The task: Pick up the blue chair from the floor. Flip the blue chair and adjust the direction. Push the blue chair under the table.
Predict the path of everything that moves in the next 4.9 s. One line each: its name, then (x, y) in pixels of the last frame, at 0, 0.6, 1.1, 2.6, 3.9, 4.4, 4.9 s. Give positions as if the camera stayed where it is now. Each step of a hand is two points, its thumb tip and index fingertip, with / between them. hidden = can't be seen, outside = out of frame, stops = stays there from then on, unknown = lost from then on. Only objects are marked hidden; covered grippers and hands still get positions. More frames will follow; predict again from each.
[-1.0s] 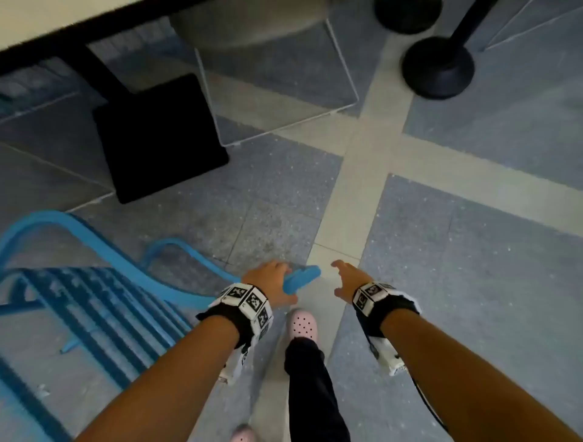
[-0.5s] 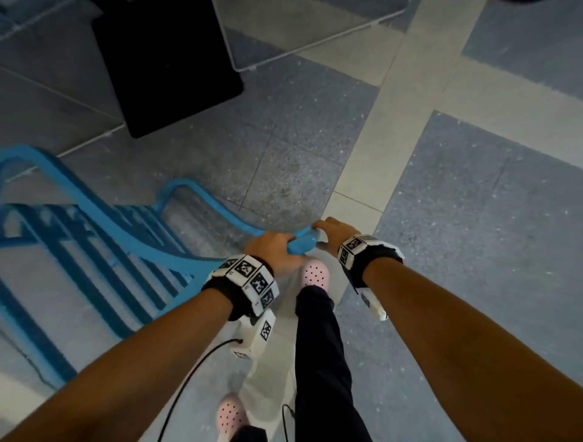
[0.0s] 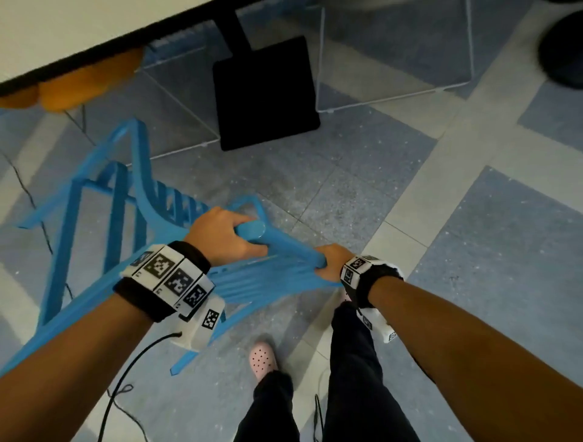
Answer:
blue slatted chair: (173, 246) outside outside outside (92, 360) (114, 289) (134, 241)
left hand: (276, 250)/(265, 237) outside outside outside (60, 421)/(46, 414) (75, 349)/(61, 343) (79, 325)/(55, 313)
right hand: (317, 271)/(310, 261) (89, 312)/(93, 286) outside (85, 389)/(85, 378) (234, 405)/(241, 381) (248, 333)/(254, 315) (250, 292)/(251, 273)

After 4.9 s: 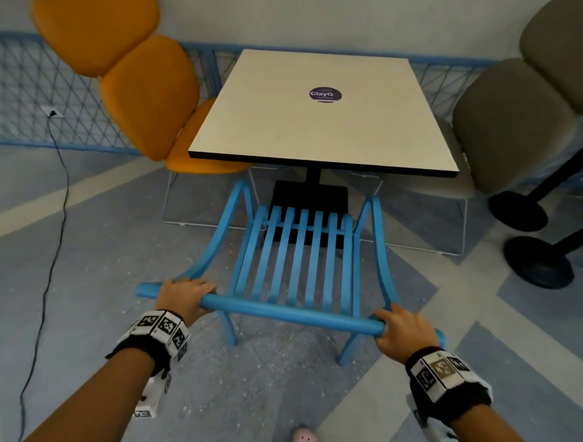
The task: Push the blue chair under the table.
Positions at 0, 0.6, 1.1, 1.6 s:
blue slatted chair: (296, 272) (312, 272) (317, 268) (312, 262)
left hand: (208, 326)/(204, 308) (230, 336)/(229, 317) (237, 332)/(235, 315) (246, 292)/(234, 286)
right hand: (376, 332)/(371, 321) (404, 335)/(398, 324) (413, 322)/(407, 314) (401, 312)/(397, 304)

